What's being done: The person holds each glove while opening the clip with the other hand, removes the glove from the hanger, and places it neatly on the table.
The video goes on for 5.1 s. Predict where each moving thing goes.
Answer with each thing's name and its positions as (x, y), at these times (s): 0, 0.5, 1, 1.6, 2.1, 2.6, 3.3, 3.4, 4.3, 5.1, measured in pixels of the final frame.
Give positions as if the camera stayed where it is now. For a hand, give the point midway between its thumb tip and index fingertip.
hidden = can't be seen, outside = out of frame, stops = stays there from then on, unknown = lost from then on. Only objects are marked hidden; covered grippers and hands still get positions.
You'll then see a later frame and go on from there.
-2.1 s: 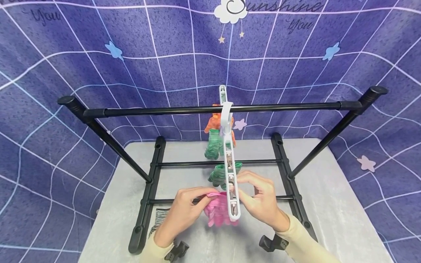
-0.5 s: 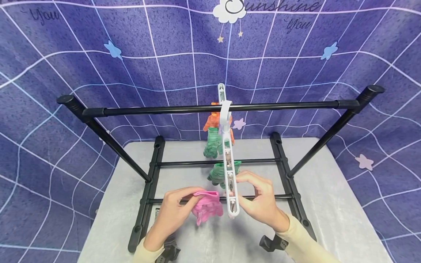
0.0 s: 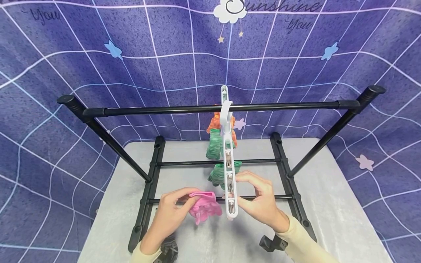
pink knit glove: (205, 207) (203, 207) (202, 208) (201, 209) (199, 209) (193, 215) (189, 217) (190, 217) (189, 217) (187, 221)
left hand: (195, 195) (193, 196) (193, 196) (192, 196) (189, 196) (183, 199) (178, 200) (179, 200) (178, 201) (177, 204)
right hand: (225, 188) (225, 187) (226, 186) (227, 189) (238, 179) (235, 169) (228, 168) (227, 167) stops

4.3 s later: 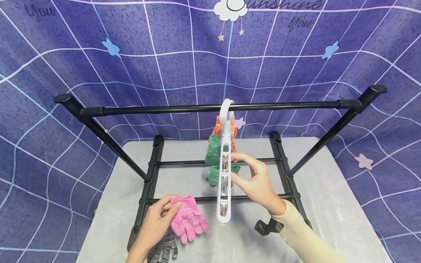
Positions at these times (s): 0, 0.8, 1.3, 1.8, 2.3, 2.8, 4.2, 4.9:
pink knit glove: (189, 218) (188, 223) (186, 232) stops
left hand: (177, 201) (177, 204) (177, 207) (176, 208) (176, 207) (177, 207) (171, 211) (169, 212)

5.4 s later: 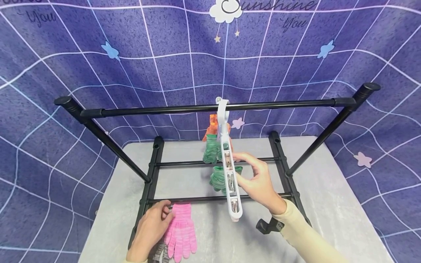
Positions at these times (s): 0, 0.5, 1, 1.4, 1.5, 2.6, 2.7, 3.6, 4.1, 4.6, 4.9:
left hand: (167, 209) (172, 199) (176, 189) (185, 180) (187, 179) (213, 170) (214, 171) stops

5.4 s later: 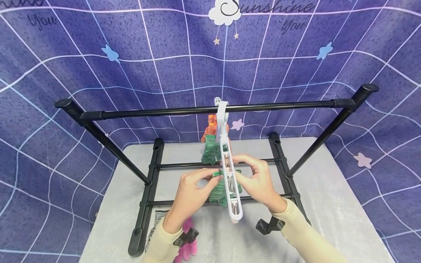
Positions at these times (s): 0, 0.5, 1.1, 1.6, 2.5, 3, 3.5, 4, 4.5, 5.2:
green knit glove: (221, 188) (222, 189) (222, 189) (222, 190) (221, 193) (218, 193) (217, 194) (216, 195) (214, 196) (213, 198)
left hand: (216, 175) (217, 176) (218, 176) (218, 177) (217, 179) (215, 179) (214, 181) (212, 182) (209, 183) (207, 184)

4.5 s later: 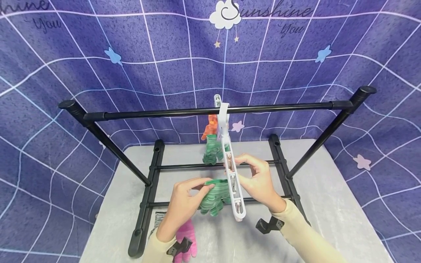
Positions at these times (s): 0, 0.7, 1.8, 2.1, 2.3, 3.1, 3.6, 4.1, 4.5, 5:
green knit glove: (214, 197) (213, 198) (209, 201) (207, 203) (206, 204) (202, 210) (201, 216) (201, 221) (202, 224) (201, 225)
left hand: (209, 184) (208, 184) (202, 188) (199, 189) (198, 189) (193, 193) (191, 196) (193, 200) (194, 202) (194, 203)
right hand: (227, 169) (227, 169) (226, 170) (225, 171) (224, 171) (235, 161) (232, 144) (226, 138) (223, 136) (219, 134)

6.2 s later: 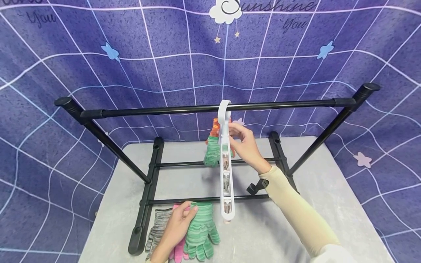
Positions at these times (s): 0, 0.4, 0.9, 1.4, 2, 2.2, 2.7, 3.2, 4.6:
white clip hanger: (226, 155) (225, 155) (225, 155) (225, 155) (232, 155) (234, 155) (233, 155) (234, 155) (236, 154)
left hand: (194, 205) (194, 205) (194, 210) (191, 212) (190, 213) (190, 213) (190, 214) (184, 210) (196, 163)

